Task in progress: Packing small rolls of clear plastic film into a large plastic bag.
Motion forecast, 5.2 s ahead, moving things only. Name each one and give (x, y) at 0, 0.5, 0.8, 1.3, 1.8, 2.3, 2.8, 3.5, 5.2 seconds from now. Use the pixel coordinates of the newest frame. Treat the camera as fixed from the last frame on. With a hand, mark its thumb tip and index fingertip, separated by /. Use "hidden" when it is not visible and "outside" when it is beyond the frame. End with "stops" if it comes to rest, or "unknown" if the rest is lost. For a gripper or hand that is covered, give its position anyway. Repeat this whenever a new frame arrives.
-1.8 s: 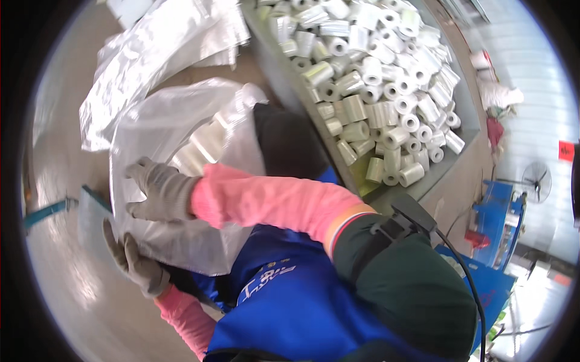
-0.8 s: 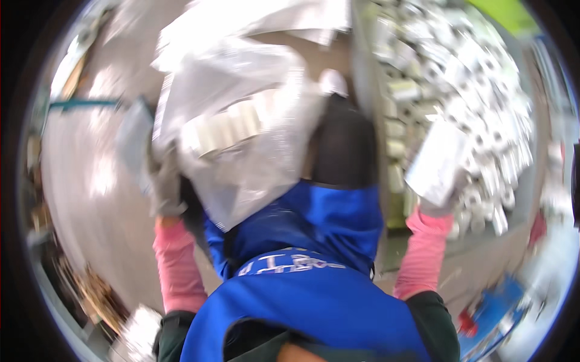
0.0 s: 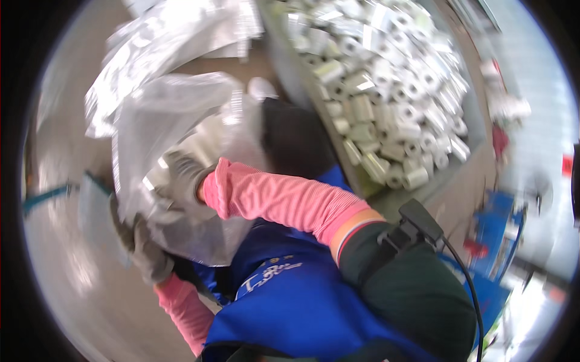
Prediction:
large clear plastic bag: (186, 167) (178, 167) (189, 170) (183, 176) (185, 173) (189, 178) (191, 166) (198, 160) (228, 135)
small clear film roll: (374, 167) (367, 165) (376, 149) (185, 152) (191, 149) (197, 146) (201, 144) stops
small clear film roll: (416, 178) (416, 178) (416, 178) (416, 178) (416, 178) (411, 172) (261, 156) (228, 124) (228, 124)
left hand: (138, 223)/(115, 202) (130, 214)/(111, 202) (132, 215)/(111, 211) (145, 214)/(117, 196) (135, 213)/(113, 196) (131, 212)/(102, 217) (255, 189)/(222, 163) (284, 194)/(286, 184) (285, 209)/(258, 156)
right hand: (157, 191)/(163, 161) (362, 176)/(374, 162) (377, 152)/(365, 143) (180, 161)/(206, 130) (204, 173)/(198, 152) (399, 174)/(407, 163) (291, 200)/(214, 127) (248, 103)/(255, 80) (404, 121)/(408, 127)

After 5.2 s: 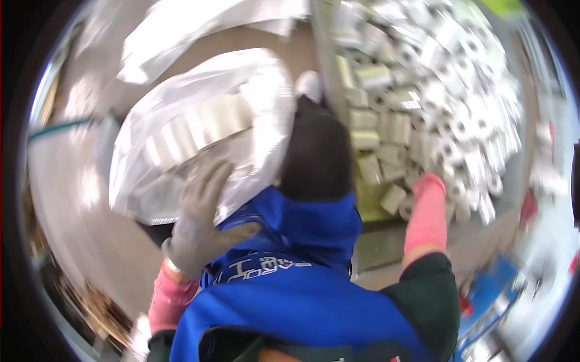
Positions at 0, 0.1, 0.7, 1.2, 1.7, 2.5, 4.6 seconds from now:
large clear plastic bag: (207, 136) (196, 144) (187, 158) (164, 166) (205, 151) (190, 159) (199, 148)
small clear film roll: hidden (431, 161) (192, 163) (187, 136) hidden hidden hidden
left hand: (251, 226)/(233, 165) (244, 233)/(225, 177) (239, 215)/(239, 209) (235, 221)/(238, 214) (243, 231)/(235, 180) (182, 237)/(172, 220) (162, 179)/(144, 135)
right hand: (437, 149)/(440, 156) (445, 154)/(437, 155) (193, 162)/(212, 99) (214, 67)/(199, 54) (367, 192)/(376, 192) (388, 154)/(382, 149) (448, 149)/(435, 122)

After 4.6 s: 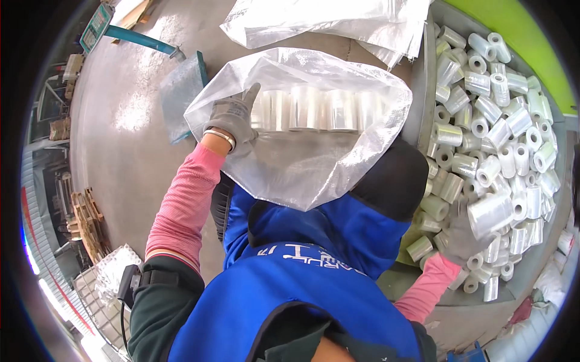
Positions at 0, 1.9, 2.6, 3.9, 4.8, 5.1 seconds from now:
large clear plastic bag: (301, 125) (314, 122) (300, 116) (291, 120) (304, 114) (296, 111)
small clear film roll: (420, 248) (460, 225) (291, 106) (291, 106) hidden hidden
left hand: (252, 131)/(256, 85) (290, 199)/(305, 146) (298, 191)/(308, 176) (329, 192)/(340, 178) (329, 105)/(350, 83) (310, 101)/(317, 82)
right hand: (490, 223)/(487, 198) (469, 236)/(454, 203) (333, 112)/(342, 102) (317, 133)/(358, 97) (419, 120)/(417, 123) (458, 201)/(470, 204)

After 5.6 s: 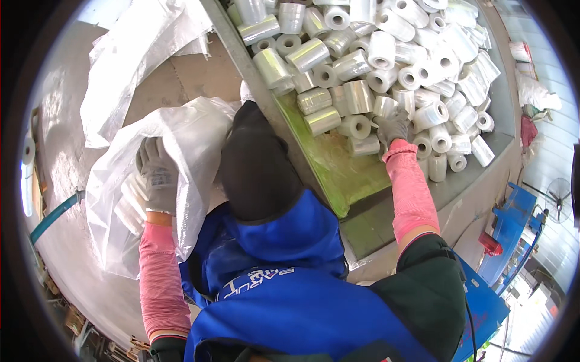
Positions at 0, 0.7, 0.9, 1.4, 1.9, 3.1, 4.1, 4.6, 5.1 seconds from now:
large clear plastic bag: (159, 186) (156, 198) (138, 237) (173, 177) (175, 184) (105, 226) (129, 278) (136, 230) (141, 244)
small clear film roll: (387, 109) (267, 178) (141, 217) (132, 213) (132, 213) hidden hidden hidden hidden
left hand: (164, 157)/(157, 135) (163, 257)/(150, 241) (128, 279)/(121, 266) (134, 226)/(134, 211) (150, 225)/(146, 215) (98, 269)/(96, 259) (155, 333)/(144, 326) (105, 283)/(90, 268) (105, 298)/(85, 276)
right hand: (378, 116)/(406, 108) (353, 167)/(272, 112) (144, 222)/(151, 151) (203, 69)/(202, 57) (213, 117)/(220, 117) outside/(159, 11) (160, 259)/(163, 237) (142, 195)/(141, 147) (129, 246)/(133, 216)

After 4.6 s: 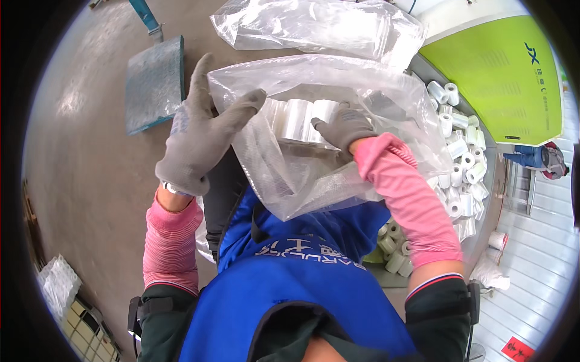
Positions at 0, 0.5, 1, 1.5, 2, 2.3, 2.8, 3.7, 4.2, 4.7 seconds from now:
large clear plastic bag: (322, 131) (311, 145) (304, 129) (277, 103) (267, 105) (266, 111) (306, 113) (307, 111) (289, 104) (318, 117)
small clear film roll: hidden hidden hidden (395, 223) (365, 230) (371, 232) (349, 159) (277, 103) (321, 114) (321, 114)
left hand: (247, 104)/(213, 70) (228, 107)/(227, 63) (243, 70)/(245, 40) (202, 42)/(210, 40) (201, 38)/(191, 41) (187, 45)/(183, 49) (247, 118)/(236, 73) (242, 111)/(236, 64) (223, 77)/(217, 48) (265, 116)/(276, 53)
right hand: (316, 118)/(347, 104) (242, 120)/(258, 110) (235, 96)/(260, 91) (437, 185)/(437, 187) (370, 227)/(365, 231) (385, 236)/(375, 226) (358, 150)/(349, 125) (272, 90)/(302, 97) (416, 147)/(428, 138) (390, 190)/(389, 199)

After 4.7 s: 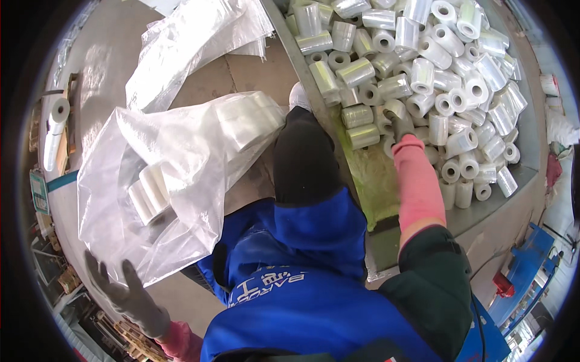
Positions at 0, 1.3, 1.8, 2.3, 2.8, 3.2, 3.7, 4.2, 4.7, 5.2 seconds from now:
large clear plastic bag: (163, 186) (161, 175) (173, 173) (167, 171) (175, 190) (163, 202) (171, 180) (172, 181) (182, 159) (179, 166)
small clear film roll: (397, 115) (167, 178) hidden hidden hidden hidden hidden hidden hidden hidden
small clear film roll: hidden hidden (401, 144) (421, 153) (183, 186) (211, 156) (212, 138) (243, 117) hidden hidden
small clear film roll: hidden hidden hidden hidden hidden hidden hidden hidden (388, 125) (392, 136)
left hand: (114, 263)/(82, 258) (196, 183)/(165, 150) (171, 202)/(158, 183) (207, 183)/(167, 144) (259, 247)/(256, 238) (242, 251)/(239, 246) (243, 156)/(208, 124) (265, 132)/(228, 82) (227, 162)/(215, 134) (215, 179)/(205, 150)
right hand: (383, 115)/(394, 122) (314, 62)/(283, 56) (400, 129)/(403, 139) (444, 175)/(409, 135) (167, 210)/(193, 174) (210, 124)/(192, 56) (201, 114)/(209, 91) (184, 103)/(177, 93) (378, 139)/(389, 137) (400, 148)/(382, 138)

